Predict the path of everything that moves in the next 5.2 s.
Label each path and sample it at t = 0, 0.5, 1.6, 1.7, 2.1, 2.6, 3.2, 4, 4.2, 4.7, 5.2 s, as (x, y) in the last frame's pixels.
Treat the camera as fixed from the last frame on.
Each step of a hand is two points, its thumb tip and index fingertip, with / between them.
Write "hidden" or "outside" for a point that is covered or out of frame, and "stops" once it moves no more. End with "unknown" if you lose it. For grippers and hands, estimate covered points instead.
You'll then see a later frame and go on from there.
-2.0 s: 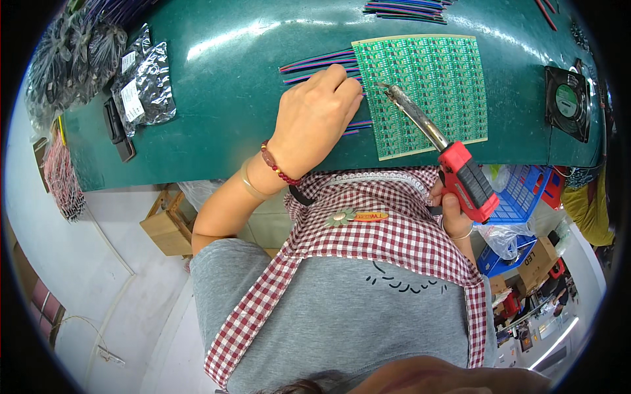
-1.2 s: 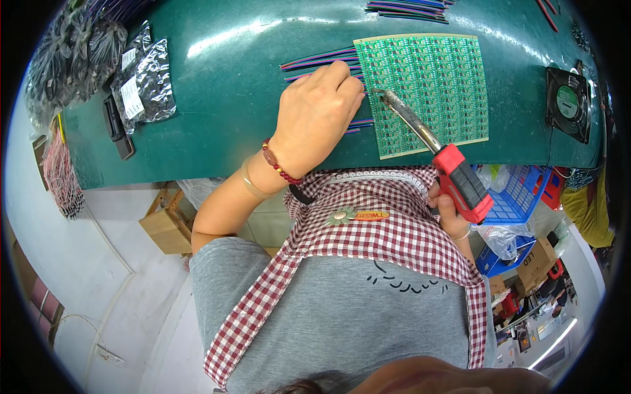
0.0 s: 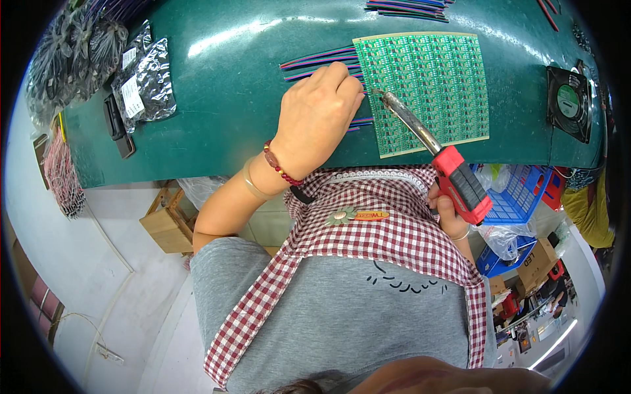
red soldering gun: (451, 167) (450, 168) (466, 167) (468, 169) (469, 168) (466, 169) (445, 166) stops
multicolored ribbon wire: hidden hidden hidden (366, 130) (364, 129) (365, 104) (366, 98) stops
right hand: (430, 198)/(431, 185) (430, 198)/(430, 185) (450, 200)/(448, 166) (452, 199)/(451, 166) (451, 199)/(450, 166) (447, 199)/(441, 188) (428, 195)/(428, 185) (426, 195)/(428, 183) (431, 198)/(433, 186) stops

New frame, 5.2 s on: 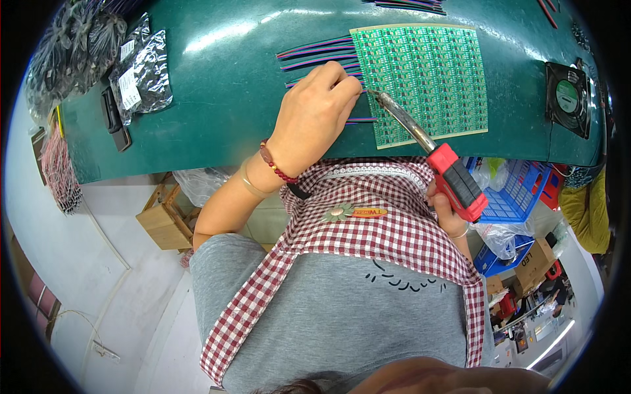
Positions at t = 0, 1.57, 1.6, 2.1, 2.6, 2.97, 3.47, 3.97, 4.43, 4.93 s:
red soldering gun: (445, 165) (447, 161) (448, 161) (451, 164) (451, 166) (454, 168) (465, 163) (477, 164) (457, 164) (446, 166)
multicolored ribbon wire: (352, 120) (352, 120) (352, 120) (352, 120) (352, 120) (352, 120) (352, 120) (361, 105) (363, 99) (366, 98)
left hand: (352, 96)/(353, 91) (353, 96)/(352, 92) (353, 96)/(352, 93) (352, 96)/(351, 92) (352, 95)/(352, 92) (352, 96)/(351, 92) (350, 104)/(353, 96) (352, 114)/(355, 107) (352, 105)/(353, 99) (353, 104)/(355, 98)
right hand: (427, 194)/(429, 183) (429, 193)/(429, 180) (429, 194)/(430, 180) (429, 194)/(431, 180) (430, 196)/(431, 185) (434, 198)/(433, 184) (446, 194)/(440, 178) (463, 197)/(456, 164) (444, 198)/(438, 171) (427, 194)/(428, 183)

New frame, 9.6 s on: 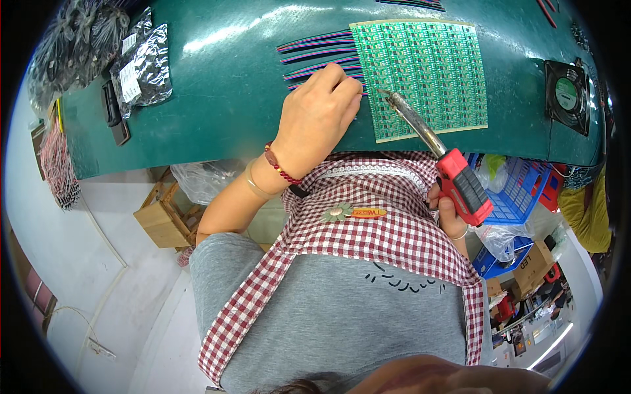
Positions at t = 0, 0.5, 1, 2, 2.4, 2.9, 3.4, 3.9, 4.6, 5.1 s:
red soldering gun: (453, 170) (454, 167) (452, 166) (445, 165) (446, 165) (454, 168) (571, 191) (591, 162) (500, 158) (449, 159)
multicolored ribbon wire: (286, 124) (286, 124) (286, 124) (286, 124) (286, 124) (286, 124) (306, 119) (326, 115) (359, 104) (363, 101)
left hand: (354, 97)/(355, 92) (352, 99)/(353, 94) (350, 100)/(351, 93) (357, 96)/(353, 92) (358, 95)/(355, 90) (355, 99)/(353, 94) (345, 96)/(344, 93) (315, 123)/(317, 114) (350, 107)/(352, 103) (353, 101)/(353, 100)
right hand: (434, 198)/(433, 186) (433, 196)/(433, 184) (432, 195)/(432, 185) (427, 194)/(428, 184) (427, 194)/(428, 184) (435, 198)/(434, 185) (557, 212)/(553, 180) (582, 158)/(575, 149) (491, 191)/(484, 161) (439, 191)/(435, 163)

